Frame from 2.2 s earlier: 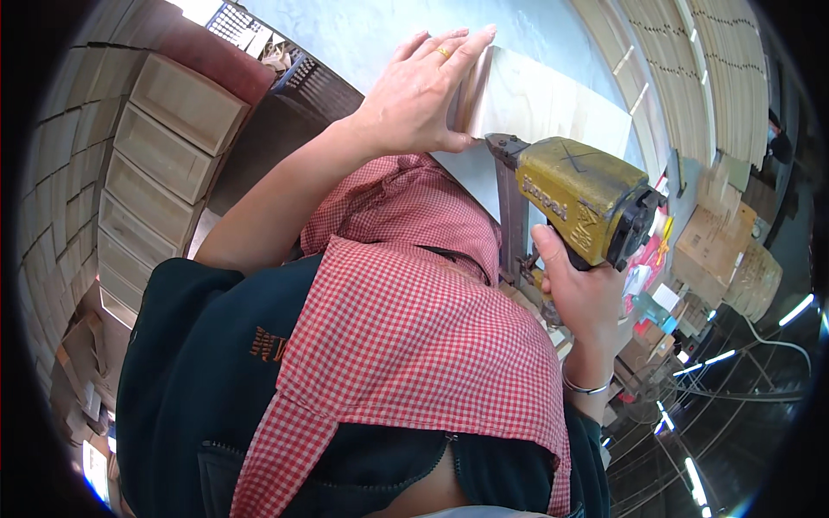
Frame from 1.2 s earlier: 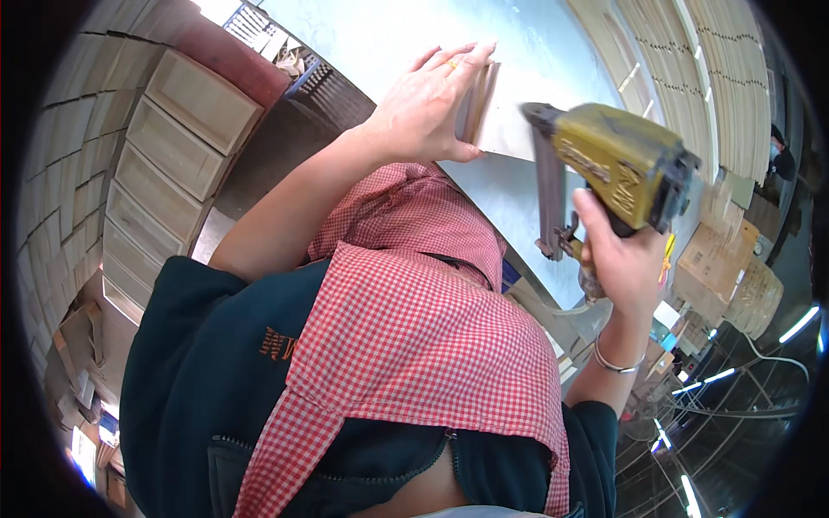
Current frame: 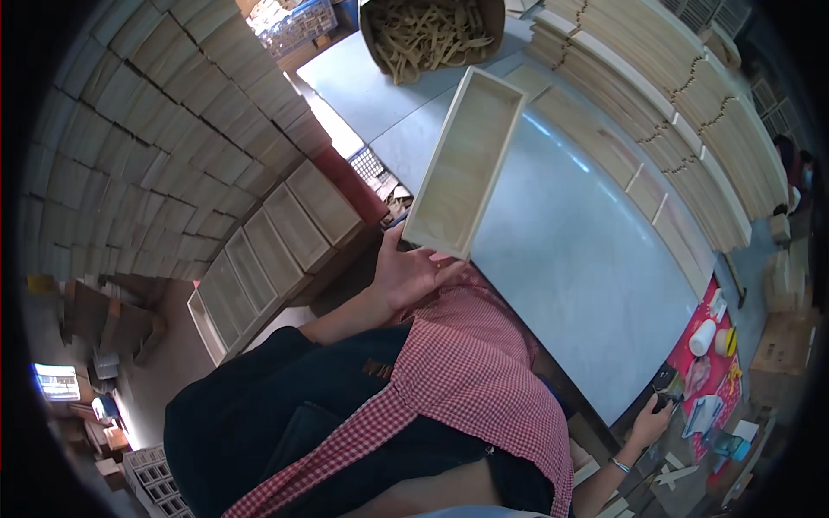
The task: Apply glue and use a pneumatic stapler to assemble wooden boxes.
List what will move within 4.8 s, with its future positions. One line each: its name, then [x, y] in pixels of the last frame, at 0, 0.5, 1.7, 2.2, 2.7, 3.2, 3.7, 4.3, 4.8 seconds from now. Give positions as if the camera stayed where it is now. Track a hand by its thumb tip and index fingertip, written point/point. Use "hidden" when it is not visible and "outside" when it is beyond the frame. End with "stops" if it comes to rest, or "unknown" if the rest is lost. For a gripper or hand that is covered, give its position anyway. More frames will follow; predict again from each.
assembled wooden box: [464, 162] [446, 173] [338, 174] [321, 195] [314, 197] [315, 198] [308, 205] [315, 183] [315, 183]
folding wooden box frame: [609, 162] [609, 162] [609, 162] [609, 162] [609, 162] [609, 162] [609, 162] [586, 175] [603, 176]
left hand: [406, 222]/[449, 224] [413, 236]/[403, 221] [376, 219]/[373, 215] [353, 236]/[352, 228] [347, 235]/[344, 226] [345, 234]/[343, 227] [340, 235]/[328, 227] [419, 159]/[428, 122] [494, 96]/[507, 89]
right hand: [655, 398]/[669, 400] [664, 370]/[675, 371] [606, 285]/[617, 278] [596, 291]/[607, 282] [596, 294]/[607, 283] [594, 294]/[605, 284] [610, 281]/[625, 266] [660, 295]/[666, 280] [683, 313]/[689, 303]

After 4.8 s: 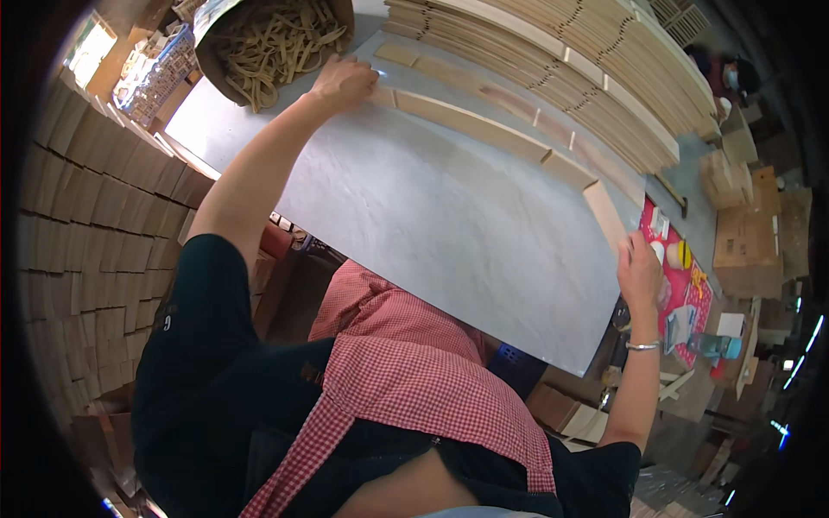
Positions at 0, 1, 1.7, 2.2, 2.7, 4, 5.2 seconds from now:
folding wooden box frame: [499, 133] [453, 199] [453, 197] [443, 200] [433, 210] [459, 202] [450, 204]
tan rubber band: hidden hidden hidden hidden hidden [425, 196] [364, 205]
left hand: [359, 88]/[371, 75] [392, 175]/[387, 152] [378, 220]/[386, 152] [380, 226]/[388, 158] [378, 231]/[390, 164] [379, 222]/[384, 157] [367, 228]/[366, 183]
right hand: [624, 249]/[628, 237] [448, 232]/[462, 227] [439, 231]/[440, 215] [390, 229]/[368, 213] [331, 83]/[328, 79] [429, 256]/[427, 251] [414, 194]/[431, 156]

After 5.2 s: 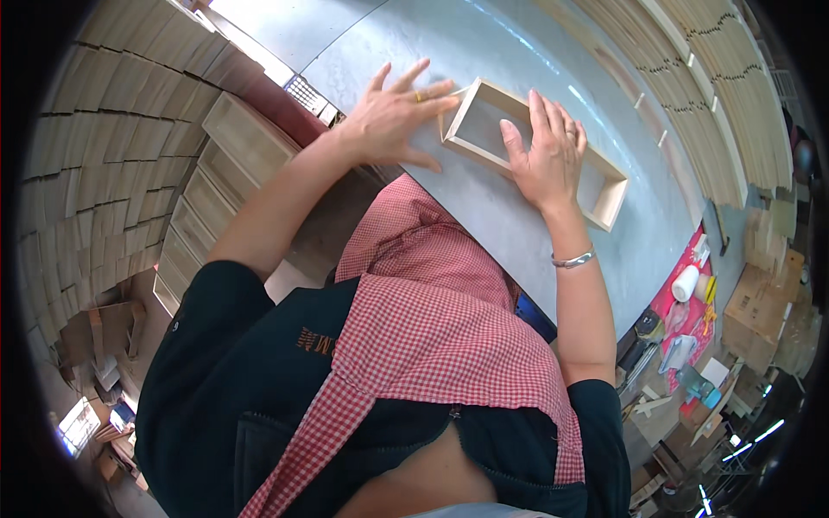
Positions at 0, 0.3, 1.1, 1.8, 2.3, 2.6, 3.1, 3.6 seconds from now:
folding wooden box frame: [534, 152] [538, 153] [548, 157] [564, 188] stops
tan rubber band: [443, 123] [451, 127] [533, 187] hidden hidden hidden hidden hidden
white glue bottle with red nozzle: [685, 282] [685, 282] [685, 282] [687, 277] [706, 287] [606, 240] [564, 214] [584, 190]
left hand: [437, 149]/[454, 100] [452, 142]/[444, 134] [454, 134]/[457, 116] [429, 113]/[432, 126] [443, 110]/[441, 137] [447, 117]/[439, 129] [439, 121]/[441, 121] [435, 116]/[439, 118]
right hand: [505, 129]/[534, 96] [507, 127]/[535, 95] [606, 232]/[616, 226] [679, 272]/[684, 287] [706, 291]/[707, 295] [612, 260]/[636, 244] [551, 226]/[598, 208] [568, 196]/[615, 187]

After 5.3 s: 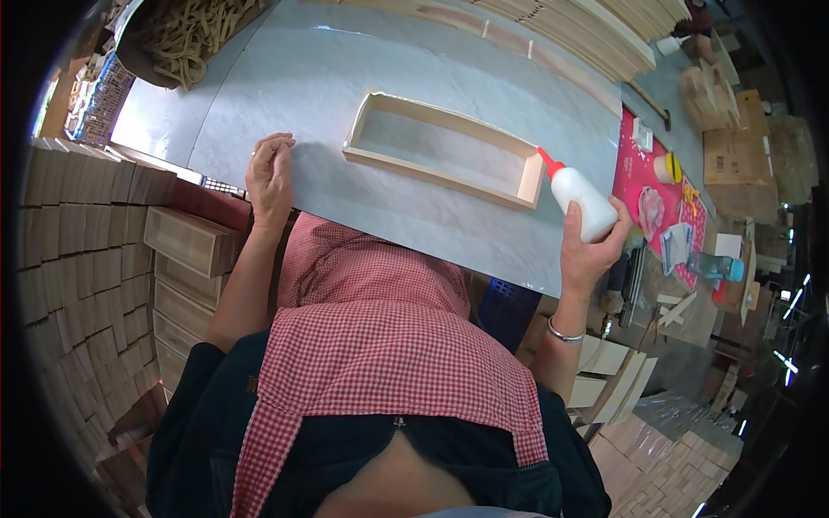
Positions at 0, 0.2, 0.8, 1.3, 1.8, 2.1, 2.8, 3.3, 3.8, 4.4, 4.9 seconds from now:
white glue bottle with red nozzle: [582, 201] [589, 209] [565, 261] [409, 193] [472, 221] [516, 239] [605, 247] [641, 176] stops
flat wooden panel: hidden hidden hidden hidden hidden hidden hidden hidden [612, 358] [604, 356] [637, 377]
left hand: [286, 148]/[295, 145] [286, 148]/[295, 146] [293, 149]/[295, 149] [300, 148]/[302, 150] [297, 142]/[302, 145] [295, 143]/[301, 145] [288, 143]/[292, 143] [282, 149]/[284, 147] [272, 131]/[275, 143] [275, 115]/[276, 151] [289, 135]/[292, 134]
right hand: [571, 206]/[609, 198] [577, 213]/[616, 206] [558, 265]/[597, 251] [423, 202]/[467, 168] [478, 227]/[523, 202] [519, 244]/[560, 225] [597, 250]/[620, 250] [637, 168]/[649, 181] [660, 224]/[662, 223] [590, 337]/[581, 360] [638, 362]/[633, 374]

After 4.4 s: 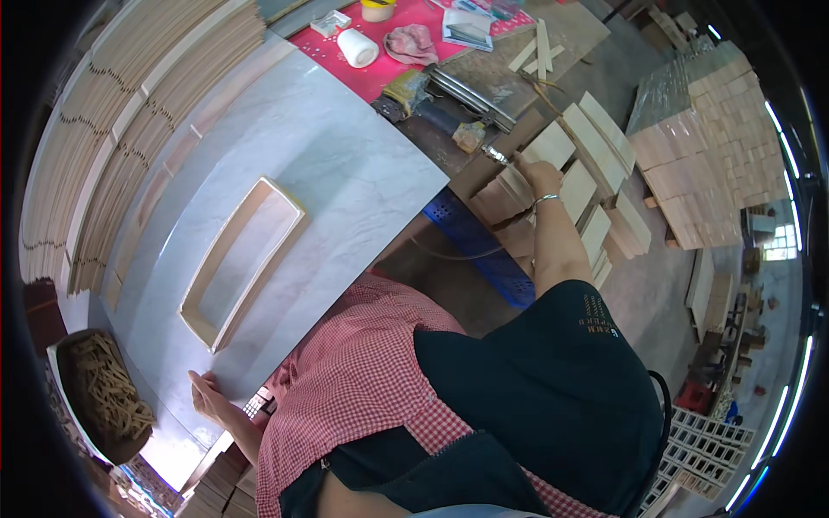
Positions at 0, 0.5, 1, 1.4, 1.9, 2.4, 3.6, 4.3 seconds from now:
folding wooden box frame: [242, 264] [242, 264] [242, 264] [242, 264] [258, 280] [255, 289] [264, 279] [261, 282]
flat wooden panel: [544, 153] [573, 139] [206, 307] [214, 287] [216, 297] [219, 289] [236, 265] [238, 263]
left hand: [187, 375]/[214, 384] [205, 370]/[206, 365] [233, 355]/[218, 349] [239, 352]/[224, 346] [228, 340]/[214, 335] [224, 342]/[215, 341] [223, 350]/[217, 352] [223, 354]/[216, 357]
right hand: [517, 157]/[541, 173] [561, 128]/[575, 135] [278, 244]/[213, 242] [283, 217]/[223, 222] [281, 234]/[220, 238] [285, 231]/[226, 230] [325, 202]/[321, 199] [324, 208]/[319, 204]

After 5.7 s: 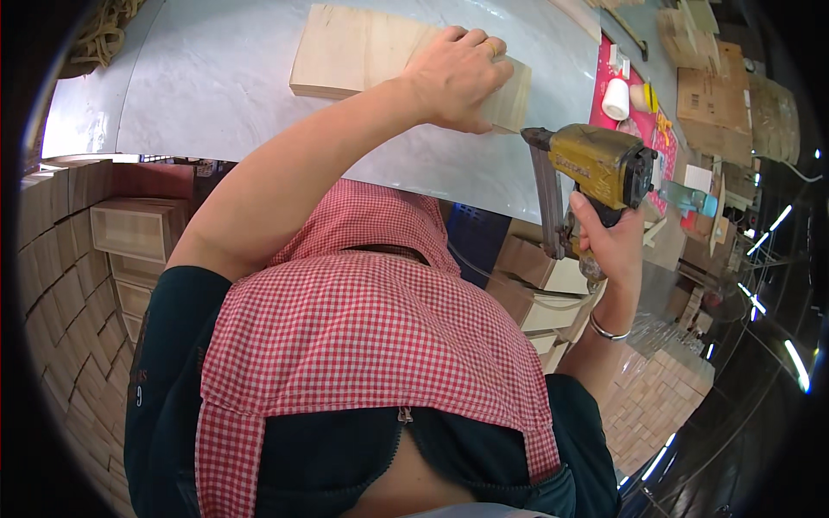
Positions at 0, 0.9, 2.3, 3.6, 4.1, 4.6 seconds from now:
yellow pneumatic stapler: [593, 175] [595, 169] [562, 155] [525, 141] [517, 167] [492, 162]
folding wooden box frame: [395, 88] [427, 99] [432, 91] [295, 55] [342, 53] [350, 69]
tan rubber band: hidden hidden hidden [276, 89] [337, 72] [330, 72]
flat wooden panel: [395, 54] [430, 67] [444, 72] [318, 45] [372, 29] [381, 43]
left hand: [486, 111]/[492, 71] [360, 91]/[363, 42] [374, 112]/[380, 57] [331, 189]/[285, 123] outside outside
right hand: [577, 199]/[581, 200] [571, 194]/[581, 183] [530, 183]/[541, 182] [491, 180]/[510, 156] [498, 203]/[528, 173] [454, 211]/[491, 173]

